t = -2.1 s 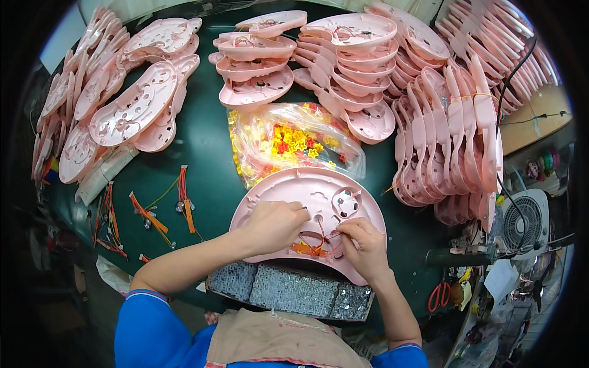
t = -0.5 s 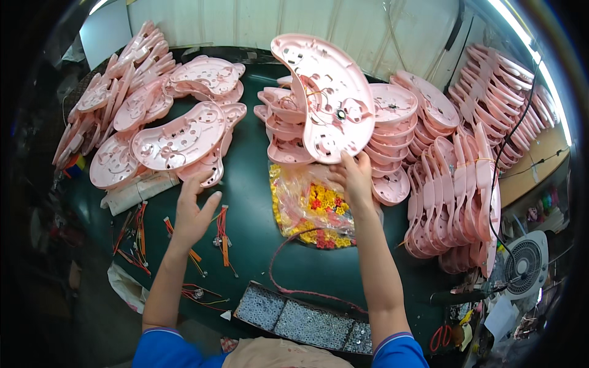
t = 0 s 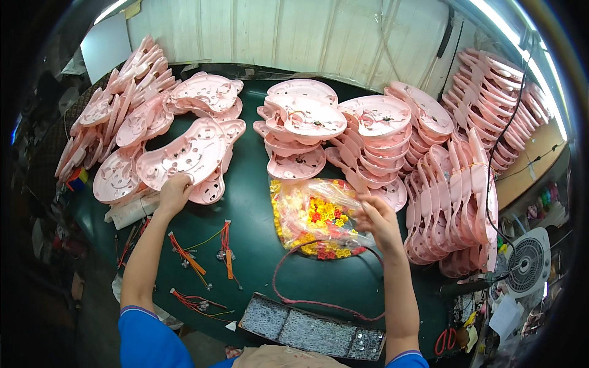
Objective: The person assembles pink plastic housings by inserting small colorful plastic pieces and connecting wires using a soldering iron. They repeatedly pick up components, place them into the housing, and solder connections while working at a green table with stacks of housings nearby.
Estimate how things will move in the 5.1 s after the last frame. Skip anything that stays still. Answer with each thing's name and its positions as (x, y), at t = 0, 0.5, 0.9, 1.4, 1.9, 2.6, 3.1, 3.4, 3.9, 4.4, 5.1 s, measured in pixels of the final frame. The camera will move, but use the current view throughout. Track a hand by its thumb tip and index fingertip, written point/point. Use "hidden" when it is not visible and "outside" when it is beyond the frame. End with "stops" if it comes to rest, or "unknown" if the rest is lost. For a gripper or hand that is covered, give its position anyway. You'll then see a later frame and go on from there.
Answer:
pink plastic housing: (187, 155) (187, 161) (252, 196) (345, 262) (337, 276) stops
red star button: hidden hidden hidden hidden hidden (336, 277) (333, 285) (332, 290) (329, 297) stops
left hand: (190, 188)/(186, 187) (199, 193)/(199, 186) (226, 165)/(224, 159) (307, 250)/(305, 231) (289, 262)/(293, 241) (292, 267)/(297, 249) (327, 302)/(324, 296) (326, 300)/(325, 293) (312, 317)/(309, 312) (306, 326)/(305, 323) (305, 328)/(311, 323)
right hand: (364, 203)/(357, 197) (377, 258)/(370, 251) (339, 291)/(356, 247) (400, 285)/(394, 271) (391, 256)/(391, 246) (338, 279)/(339, 276) (341, 304)/(344, 301) (341, 302)/(344, 297) (344, 301)/(347, 301) (346, 300)/(348, 300) (342, 304)/(344, 300)

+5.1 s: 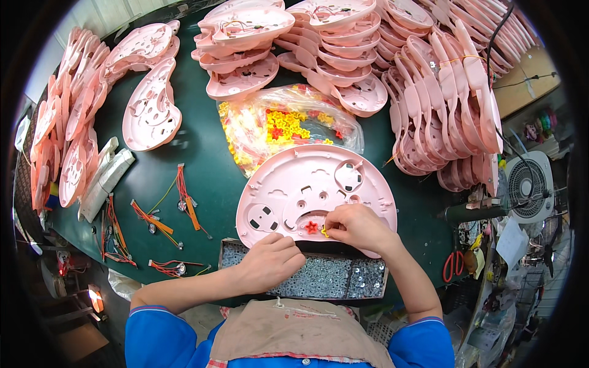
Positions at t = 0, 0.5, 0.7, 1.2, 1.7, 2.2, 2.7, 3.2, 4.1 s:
dark green electric screwdriver: (473, 213) (473, 213) (473, 213) (473, 213) (473, 213) (473, 213) (473, 213) (473, 213) (424, 285)
left hand: (291, 271)/(297, 264) (293, 263)/(297, 257) (298, 233)/(302, 227) (303, 234)/(303, 228) (304, 232)/(304, 227) (312, 224)/(313, 219) (307, 241)/(304, 235) (314, 281)/(311, 278) (335, 280)/(330, 271)
right hand: (330, 233)/(331, 228) (316, 275)/(318, 263) (309, 290)/(311, 286) (308, 293)/(311, 290) (313, 290)/(308, 284) (332, 234)/(334, 228) (334, 231)/(335, 230) (361, 213)/(370, 207) (398, 298)/(421, 273)

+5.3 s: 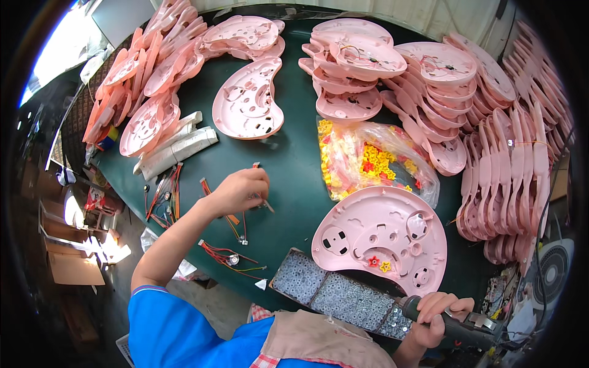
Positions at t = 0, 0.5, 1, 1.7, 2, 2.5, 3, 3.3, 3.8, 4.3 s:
dark green electric screwdriver: (448, 322) (454, 324) (457, 324) (458, 323) (463, 322) (451, 303) (452, 296) (433, 324) (454, 330) (447, 304)
wire harness with orange circuit board: (264, 201) (196, 36) (212, 70) (288, 116) (390, 251) (380, 267) stops
wire harness with orange circuit board: (227, 214) (289, 205) (303, 210) stops
left hand: (262, 197)/(262, 194) (182, 57)/(210, 37) (221, 103)/(227, 89) (260, 128)/(266, 101) (378, 258)/(381, 244) (375, 267)/(374, 263) (375, 268)/(376, 263) (370, 301)/(379, 292) (370, 305)/(376, 300) (366, 260)/(365, 257)
right hand: (434, 314)/(455, 304) (444, 314)/(465, 303) (450, 314)/(468, 304) (449, 314)/(468, 304) (446, 309)/(467, 305) (427, 287)/(449, 284) (431, 284)/(449, 279) (401, 315)/(423, 308) (429, 334)/(452, 323) (416, 290)/(440, 284)

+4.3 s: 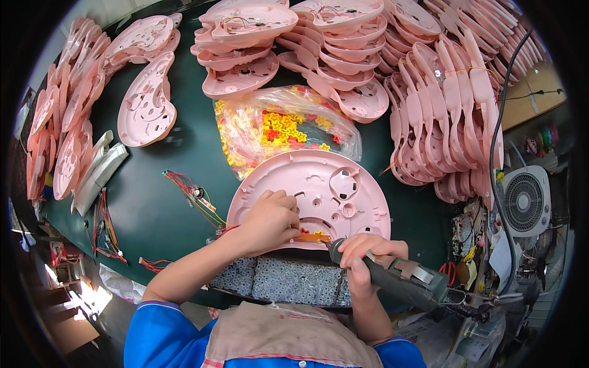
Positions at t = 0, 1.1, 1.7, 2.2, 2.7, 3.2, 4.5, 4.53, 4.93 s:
dark green electric screwdriver: (390, 271) (383, 258) (399, 304) (382, 289) (357, 249) (420, 289) (439, 302) stops
wire harness with orange circuit board: (311, 237) (309, 235) (309, 235) (309, 235) (298, 235) (306, 237) (320, 236) stops
left hand: (296, 234)/(294, 230) (298, 232)/(296, 228) (312, 287)/(307, 278) (292, 262)/(278, 260) (226, 249)/(231, 240) (277, 270)/(292, 261) (325, 256)/(336, 243) (336, 268)/(346, 256) (355, 280)/(350, 270)
right hand: (349, 259)/(378, 247) (349, 250)/(377, 240) (367, 313)/(396, 290) (343, 293)/(375, 271) (313, 241)/(338, 228) (394, 283)/(420, 268) (415, 300)/(437, 287) (417, 302)/(438, 288) (427, 305)/(447, 289)

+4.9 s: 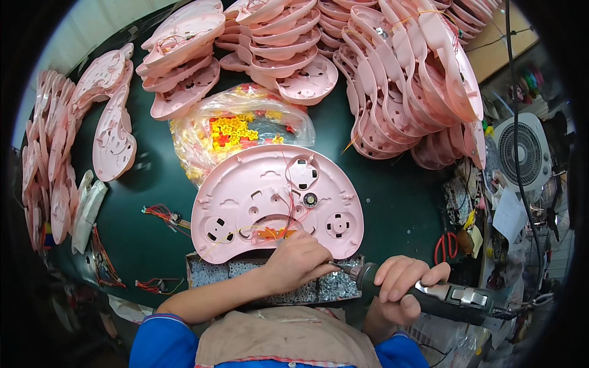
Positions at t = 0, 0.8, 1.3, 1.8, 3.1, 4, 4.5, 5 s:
dark green electric screwdriver: (423, 292) (380, 206) (404, 276) (407, 293) (428, 290) (358, 205) (408, 197) (432, 211)
left hand: (333, 273)/(325, 263) (309, 237)/(307, 212) (308, 235)/(308, 215) (323, 282)/(330, 270) (333, 279)/(326, 268) (306, 227)/(298, 203) (283, 196)/(287, 183) (272, 198)/(272, 194)
right hand: (403, 300)/(429, 276) (348, 194)/(373, 183) (364, 264)/(393, 248) (360, 293)/(384, 276) (411, 303)/(437, 278) (336, 192)/(356, 178) (382, 179)/(402, 160) (301, 200)/(288, 186)

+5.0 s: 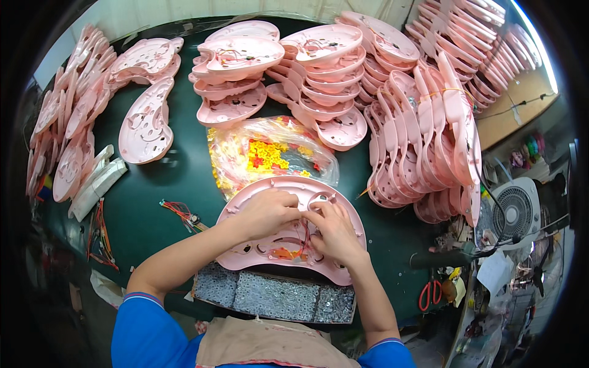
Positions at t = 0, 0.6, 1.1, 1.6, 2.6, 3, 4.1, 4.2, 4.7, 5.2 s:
pink plastic housing: (294, 224) (294, 224) (294, 224) (294, 224) (294, 224) (294, 224) (285, 181) (288, 86) (243, 48) (243, 48)
pink plastic housing: (145, 124) (145, 124) (145, 124) (145, 124) (145, 124) (145, 124) (145, 124) (145, 124) (140, 130) (257, 161)
wire harness with orange circuit board: (288, 255) (288, 255) (288, 255) (288, 255) (288, 255) (288, 255) (291, 216) (279, 113) hidden hidden
left hand: (289, 223)/(291, 220) (275, 236)/(270, 232) (273, 237)/(267, 236) (273, 236)/(267, 236) (273, 237)/(279, 231) (280, 242)/(288, 231) (168, 205)/(167, 176) (144, 181)/(151, 159) (155, 156)/(158, 152) (186, 195)/(199, 187)
right hand: (315, 230)/(307, 216) (303, 227)/(301, 223) (301, 226)/(299, 223) (299, 227)/(299, 221) (302, 224)/(296, 218) (317, 240)/(314, 236) (372, 211)/(371, 201) (357, 158)/(357, 148) (278, 83)/(281, 85) (400, 190)/(370, 173)

